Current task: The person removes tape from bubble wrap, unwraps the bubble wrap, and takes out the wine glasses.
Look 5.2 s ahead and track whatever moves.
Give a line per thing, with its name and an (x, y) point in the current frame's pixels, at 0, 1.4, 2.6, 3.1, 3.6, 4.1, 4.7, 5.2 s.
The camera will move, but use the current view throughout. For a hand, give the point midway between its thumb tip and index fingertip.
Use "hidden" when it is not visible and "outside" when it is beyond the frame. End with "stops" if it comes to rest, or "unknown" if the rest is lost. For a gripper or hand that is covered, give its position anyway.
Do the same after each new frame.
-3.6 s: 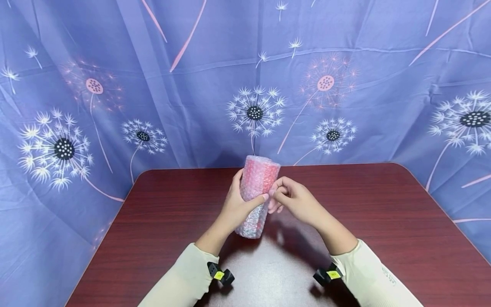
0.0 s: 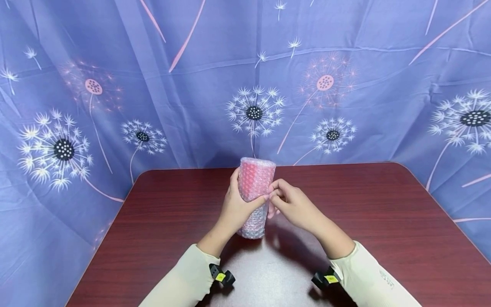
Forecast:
bubble-wrapped pink wine glass: (255, 198) (250, 195) (254, 197) (253, 196) (248, 193) (246, 192) (247, 194) (252, 197)
piece of clear tape: (269, 195) (267, 197) (265, 200) (267, 200) (267, 196) (272, 188) (274, 187) (270, 188)
left hand: (256, 180) (251, 179) (255, 181) (254, 182) (249, 177) (247, 175) (248, 175) (252, 179)
right hand: (271, 196) (268, 200) (266, 201) (266, 200) (268, 196) (272, 188) (274, 185) (271, 188)

